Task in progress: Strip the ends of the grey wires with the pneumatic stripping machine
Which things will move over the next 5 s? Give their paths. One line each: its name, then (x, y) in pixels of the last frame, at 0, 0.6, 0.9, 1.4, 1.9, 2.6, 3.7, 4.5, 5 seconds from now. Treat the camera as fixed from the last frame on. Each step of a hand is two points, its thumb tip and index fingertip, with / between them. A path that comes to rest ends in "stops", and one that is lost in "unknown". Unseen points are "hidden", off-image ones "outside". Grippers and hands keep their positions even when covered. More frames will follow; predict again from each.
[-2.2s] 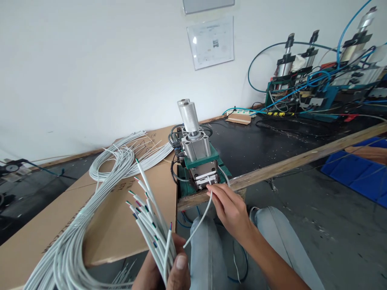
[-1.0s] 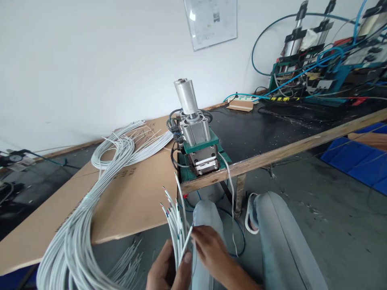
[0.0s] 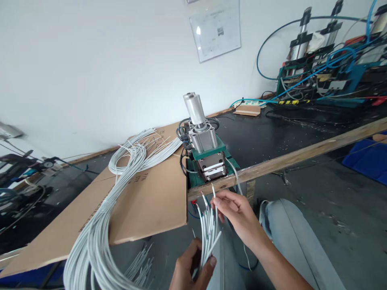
bundle of grey wires: (207, 238) (190, 243) (194, 242) (197, 242) (203, 243) (186, 244) (188, 242) (187, 249) (192, 241)
single grey wire: (216, 211) (221, 277) (224, 278) (226, 285) outside (208, 283) (210, 285) (209, 284) (212, 281)
left hand: (213, 252)/(209, 261) (210, 239)/(211, 261) (210, 240)/(212, 261) (211, 243)/(212, 259) (211, 256)/(208, 272) (203, 242)/(203, 264) (206, 242)/(204, 266) (204, 245)/(201, 272) (206, 243)/(205, 256)
right hand: (214, 196)/(212, 207) (213, 256)/(216, 278) (214, 253)/(216, 278) (214, 252)/(212, 259) (222, 256)/(217, 270) (204, 249)/(204, 268) (207, 250)/(207, 270) (203, 253)/(206, 272) (207, 247)/(209, 267)

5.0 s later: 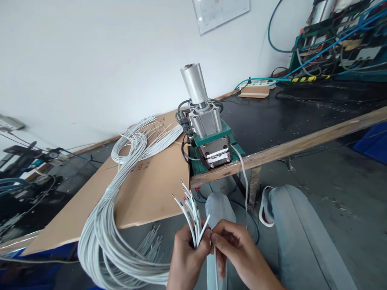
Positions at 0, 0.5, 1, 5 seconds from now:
left hand: (209, 227)/(208, 239) (211, 227)/(209, 241) (213, 222)/(211, 237) (213, 236)/(214, 257)
right hand: (211, 232)/(213, 249) (210, 233)/(208, 247) (214, 229)/(211, 246) (212, 220)/(206, 222)

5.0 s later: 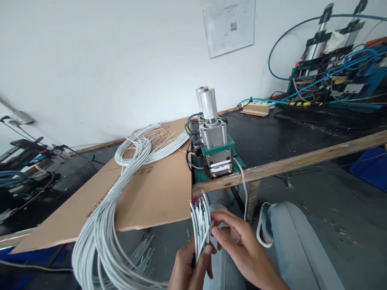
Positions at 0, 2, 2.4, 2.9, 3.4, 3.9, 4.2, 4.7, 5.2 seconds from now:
bundle of grey wires: (201, 234) hidden (198, 244) (198, 247) (202, 247) (203, 247) (209, 245) (195, 243) (197, 243)
single grey wire: hidden (224, 271) (222, 279) (222, 284) (222, 289) outside outside (220, 279) (219, 276)
right hand: (213, 228)/(206, 230) (218, 256)/(216, 265) (221, 263)/(218, 270) (221, 264)/(219, 271) (220, 271)/(218, 275) (221, 275)/(219, 277) (220, 279)/(220, 281) (219, 261)/(214, 271) (220, 260)/(216, 269)

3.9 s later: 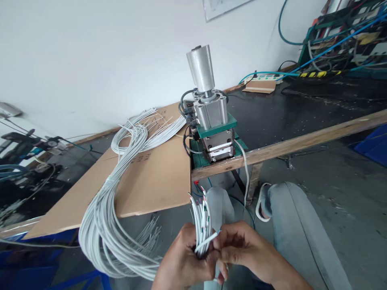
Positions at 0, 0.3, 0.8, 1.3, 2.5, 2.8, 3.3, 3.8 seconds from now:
bundle of grey wires: (203, 230) (209, 227) (194, 227) (196, 227) (192, 223) (193, 223) (195, 223) (191, 225)
single grey wire: (220, 270) (222, 271) (220, 258) (219, 256) (216, 250) (215, 252) (216, 255) (214, 252)
left hand: (211, 260)/(217, 259) (215, 260)/(220, 271) (214, 232)/(214, 246) (218, 235)/(219, 248) (217, 223)/(209, 242) (216, 222)/(211, 238) (213, 238)/(210, 248) (214, 223)/(209, 243)
right hand: (221, 256)/(219, 256) (219, 259)/(220, 259) (219, 243)/(214, 251) (220, 242)/(216, 249) (214, 232)/(212, 243) (212, 232)/(209, 243) (210, 242)/(214, 254) (211, 232)/(206, 242)

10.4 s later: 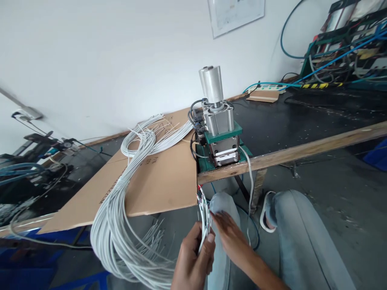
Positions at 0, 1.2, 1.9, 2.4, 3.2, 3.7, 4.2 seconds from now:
bundle of grey wires: (204, 224) (207, 232) (207, 224) (206, 228) (208, 226) (200, 228) (194, 230)
single grey wire: hidden (232, 220) (226, 248) (229, 261) (230, 265) (220, 260) (216, 258)
left hand: (215, 231)/(215, 247) (213, 237)/(215, 238) (220, 227)/(224, 239) (221, 230)/(225, 240) (221, 237)/(224, 246) (215, 234)/(217, 242) (211, 230)/(210, 238)

